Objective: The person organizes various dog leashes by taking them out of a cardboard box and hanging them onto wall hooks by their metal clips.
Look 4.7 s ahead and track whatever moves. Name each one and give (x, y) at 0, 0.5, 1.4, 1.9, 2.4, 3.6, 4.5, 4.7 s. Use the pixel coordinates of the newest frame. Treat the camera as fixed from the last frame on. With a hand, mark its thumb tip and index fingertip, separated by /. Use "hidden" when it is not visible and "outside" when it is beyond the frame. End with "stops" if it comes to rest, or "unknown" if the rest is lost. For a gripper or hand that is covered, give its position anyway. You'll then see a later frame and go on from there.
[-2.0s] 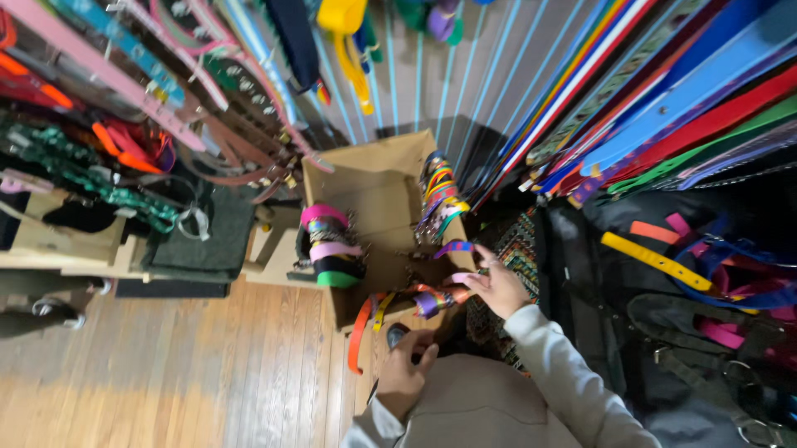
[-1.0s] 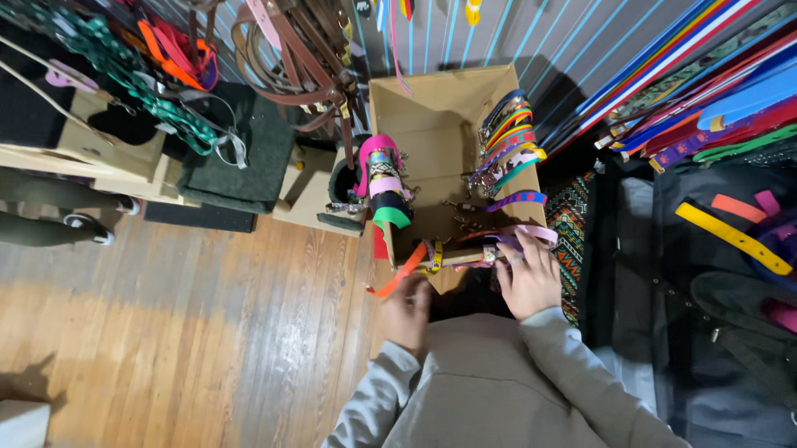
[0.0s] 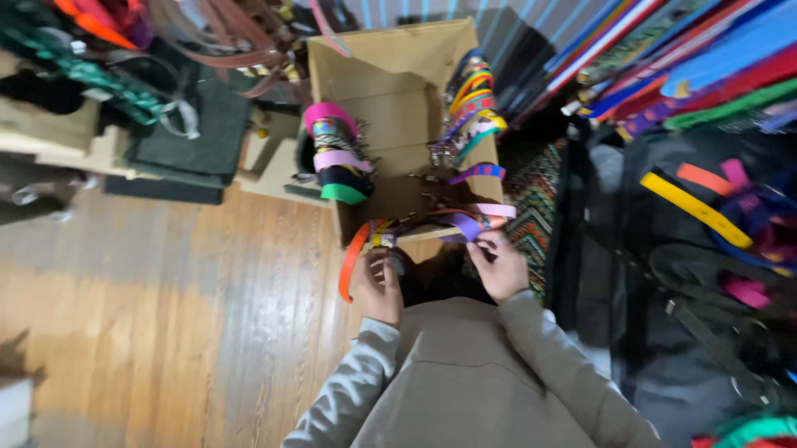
rainbow striped leash: hidden hidden (435, 229) (430, 235) (436, 234) (578, 252) (682, 235) outside
left hand: (387, 261)/(385, 253) (426, 252)/(421, 251) (443, 254)/(448, 243) (450, 256)/(422, 239) (447, 249)/(439, 248) (529, 286)/(570, 285) outside outside
right hand: (471, 244)/(482, 239) (477, 248)/(473, 241) (456, 244)/(443, 228) (455, 244)/(438, 220) (449, 248)/(439, 223) (614, 304)/(522, 318) (632, 278)/(589, 250) (660, 248)/(651, 213)

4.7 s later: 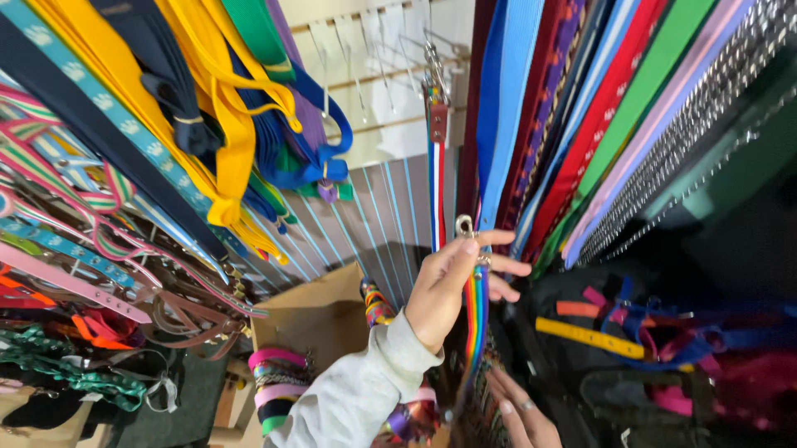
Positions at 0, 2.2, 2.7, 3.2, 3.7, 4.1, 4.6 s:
rainbow striped leash: (476, 317) (432, 188) stops
red, yellow and green striped leash: (357, 309) (357, 309) (363, 307) (364, 295) (419, 336) (455, 344) (457, 322)
left hand: (474, 240)/(513, 239) (353, 357)/(360, 355) (360, 307)/(359, 300) (371, 293)/(370, 286) (403, 334)/(394, 325) (432, 317)/(454, 353) (434, 257)/(462, 272)
right hand: (502, 400)/(495, 371) outside unknown

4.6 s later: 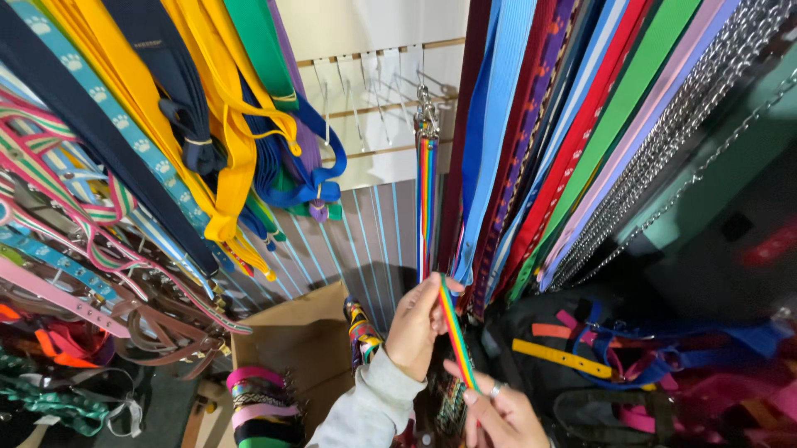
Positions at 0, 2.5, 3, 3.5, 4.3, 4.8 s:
red, yellow and green striped leash: (456, 336) (420, 297) (402, 280) (400, 253) stops
left hand: (436, 275)/(462, 290) (432, 145)/(454, 157) (423, 122)/(426, 145) (384, 225)/(387, 217) (253, 432)/(231, 413) (226, 380)/(229, 373)

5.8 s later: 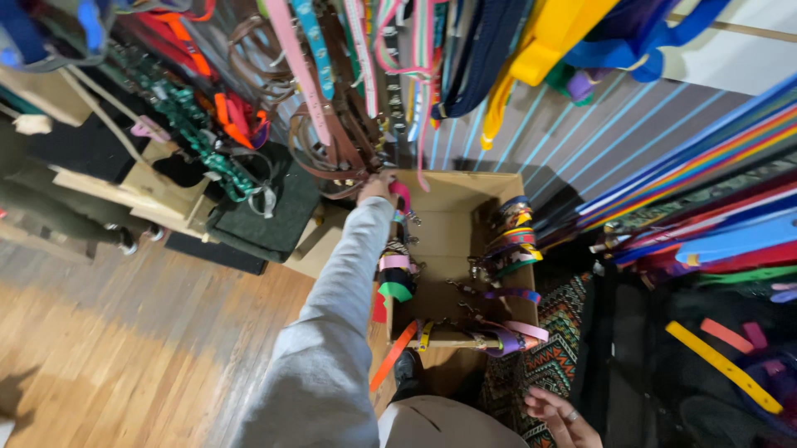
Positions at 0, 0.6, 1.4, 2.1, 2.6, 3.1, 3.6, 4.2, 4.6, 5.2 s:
blue and orange striped leash: hidden hidden (387, 225) (361, 262) (398, 231) (388, 231) (334, 270) outside outside outside
rainbow striped leash: hidden hidden (390, 229) (365, 267) (399, 235) (390, 236) (338, 296) outside outside outside
hot pink leash: (400, 193) (394, 227) (401, 197) stops
left hand: (396, 195)/(396, 172) (394, 225)/(390, 221) (389, 225)/(387, 218) (362, 243)/(363, 240) (396, 231)/(399, 226) (381, 233)/(384, 228) (315, 278)/(303, 276) outside outside (544, 394)/(577, 396)
right hand: (548, 405)/(535, 389) (557, 398)/(541, 384) (560, 398)/(541, 386) (533, 387)/(515, 374) (571, 407)/(552, 390) (566, 410)/(547, 398) (539, 397)/(517, 392) outside outside outside

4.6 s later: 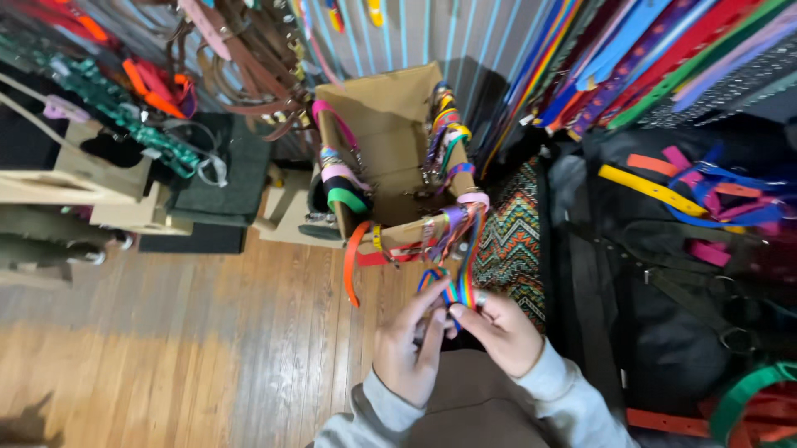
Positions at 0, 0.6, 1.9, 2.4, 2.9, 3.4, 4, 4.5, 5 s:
blue and orange striped leash: (438, 284) (459, 268) (569, 133) (587, 118) (576, 126) (539, 168) (597, 110) (607, 28) (565, 15)
rainbow striped leash: (464, 280) (474, 269) (584, 157) (579, 168) (582, 171) (560, 241) (536, 245) (538, 239) (540, 233)
left hand: (439, 313)/(447, 280) (458, 212)/(492, 212) (687, 68)/(714, 62) (627, 87)/(666, 65) (604, 106)/(630, 89) (596, 53)/(613, 74) outside outside outside
right hand: (453, 312)/(437, 300) (491, 318)/(460, 310) (565, 187)/(606, 132) (600, 157)/(589, 151) (612, 162)/(578, 156) (620, 191)/(591, 188) (554, 221)/(531, 226) unknown

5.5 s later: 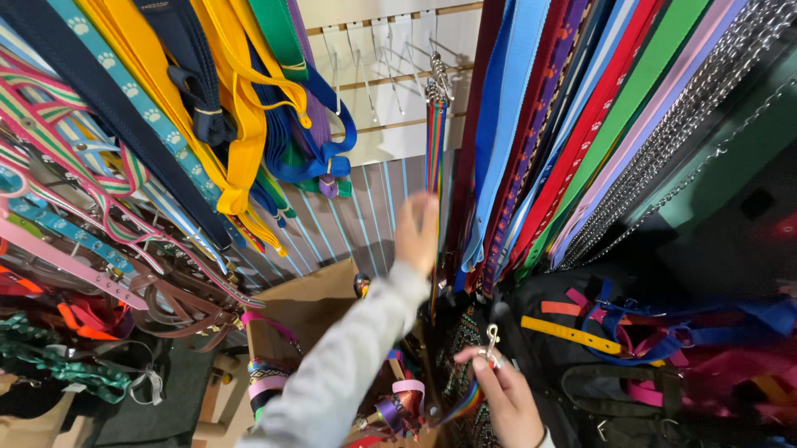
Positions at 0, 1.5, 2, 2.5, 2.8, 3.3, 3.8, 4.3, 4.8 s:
rainbow striped leash: (467, 401) (451, 216) (438, 200) (442, 194) stops
left hand: (433, 202)/(433, 196) (453, 119)/(469, 118) (438, 92)/(454, 109) (413, 172)/(419, 173) (380, 304)/(402, 302) (329, 438)/(367, 426) outside outside (254, 424)/(254, 420)

